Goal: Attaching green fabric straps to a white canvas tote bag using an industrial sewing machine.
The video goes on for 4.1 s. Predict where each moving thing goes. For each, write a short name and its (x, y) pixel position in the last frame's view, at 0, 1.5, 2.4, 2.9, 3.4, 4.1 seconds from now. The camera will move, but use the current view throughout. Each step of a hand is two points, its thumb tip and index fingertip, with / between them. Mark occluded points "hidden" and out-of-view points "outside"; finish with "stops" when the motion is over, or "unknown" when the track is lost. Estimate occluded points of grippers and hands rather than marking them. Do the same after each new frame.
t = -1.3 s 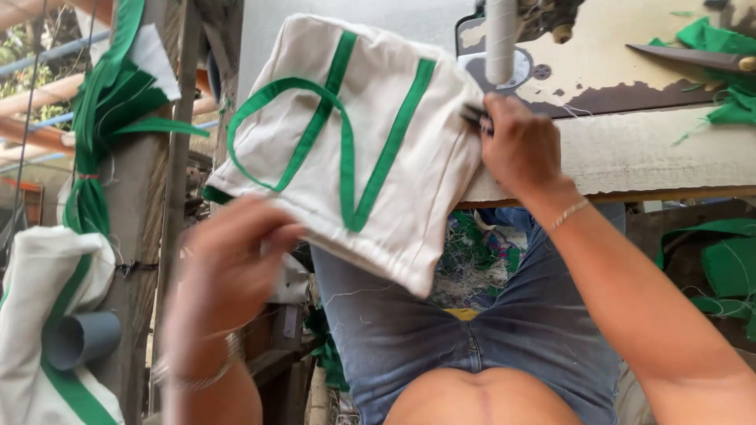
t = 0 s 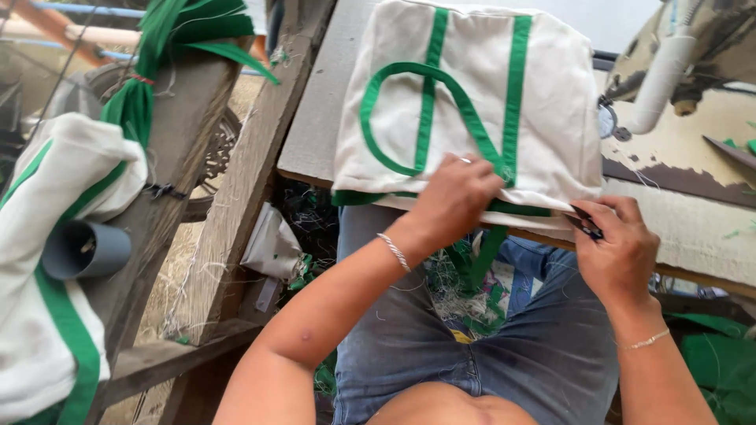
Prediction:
white canvas tote bag with green straps: (470, 112) (484, 112) (473, 126) (478, 127) (474, 126) (469, 133)
small black thread snips: (585, 222) (493, 254) (469, 226) (482, 214) (482, 244) (593, 258)
left hand: (489, 195)/(499, 191) (452, 199)/(443, 206) (449, 230)/(448, 233) (420, 220)/(419, 227) (350, 284)/(348, 287) (533, 271)/(543, 255)
right hand: (574, 212)/(580, 200) (501, 246)/(494, 217) (475, 238)/(478, 219) (480, 229)/(484, 211) (492, 257)/(493, 230) (592, 244)/(585, 245)

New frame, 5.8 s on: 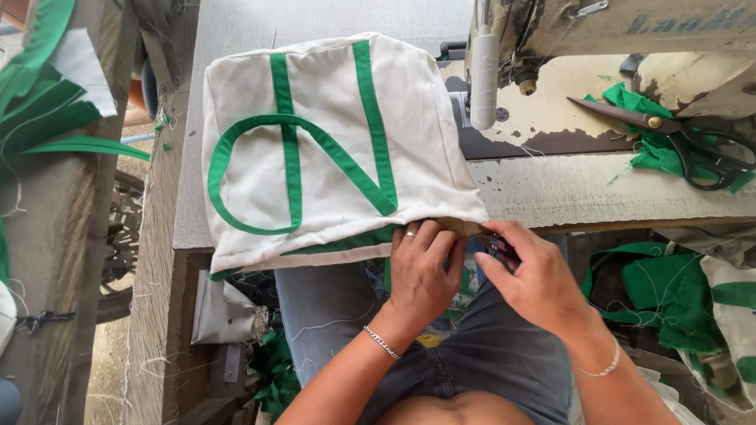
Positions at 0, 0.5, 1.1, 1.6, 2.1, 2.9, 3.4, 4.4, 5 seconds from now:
white canvas tote bag with green straps: (337, 151) (337, 150) (336, 149) (335, 147) (341, 150) (307, 153) (304, 154) (322, 152) (319, 156)
small black thread snips: (501, 247) (487, 242) (486, 242) (488, 236) (509, 254) (382, 232) (322, 228) (397, 222) (475, 191)
left hand: (464, 237)/(456, 245) (453, 239)/(455, 245) (456, 241)/(456, 250) (458, 245)/(455, 255) (443, 228)/(449, 225) (280, 174)/(280, 175) (287, 207)/(295, 210) (307, 221)/(300, 184) (306, 226)/(285, 179)
right hand: (483, 254)/(482, 233) (493, 258)/(495, 238) (486, 255)/(488, 235) (488, 246)/(490, 233) (485, 256)/(506, 260) (380, 243)/(383, 216) (325, 234)/(331, 214) (359, 214)/(363, 191) (453, 170)/(444, 184)

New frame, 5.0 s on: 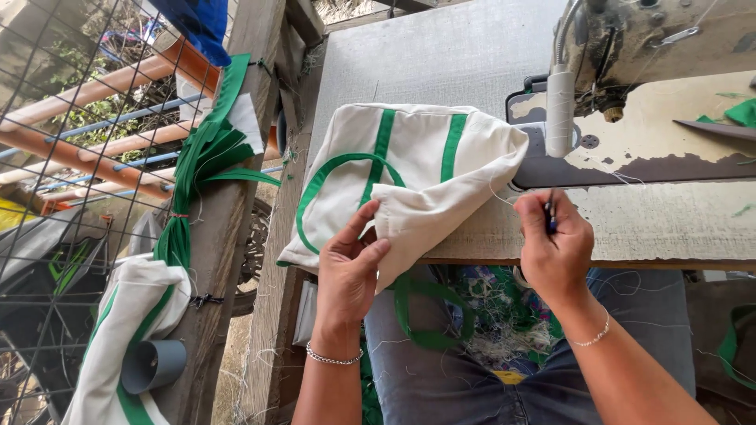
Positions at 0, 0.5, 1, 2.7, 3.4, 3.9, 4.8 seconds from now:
white canvas tote bag with green straps: (404, 183) (407, 182) (403, 182) (570, 176) (292, 235) (357, 216) (401, 212)
small black thread snips: (549, 216) (454, 229) (612, 212) hidden (690, 162) stops
left hand: (390, 242)/(375, 202) (384, 243)/(367, 204) (367, 239)/(352, 204) (453, 152)/(446, 151) (160, 167)/(158, 189) (347, 224)/(328, 195) (407, 273)/(405, 261)
right hand: (530, 197)/(521, 211) (449, 220)/(442, 214) (589, 198)/(591, 196) unknown

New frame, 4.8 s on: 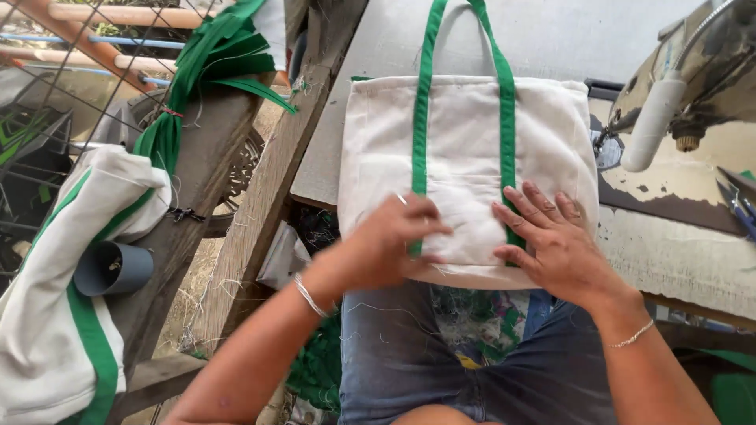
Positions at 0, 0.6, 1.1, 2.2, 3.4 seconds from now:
white canvas tote bag with green straps: (467, 177) (483, 164) (477, 149) (469, 154) (466, 157)
small black thread snips: (741, 207) (741, 207) (741, 207) (583, 254) (504, 248)
left hand: (434, 242)/(438, 229) (445, 264)/(444, 245) (436, 301)/(422, 303) (456, 274)/(460, 278) (469, 252)/(462, 247)
right hand: (498, 254)/(492, 202) (500, 236)/(497, 190) (480, 219)/(488, 171) (602, 266)/(591, 243) (493, 256)/(506, 243)

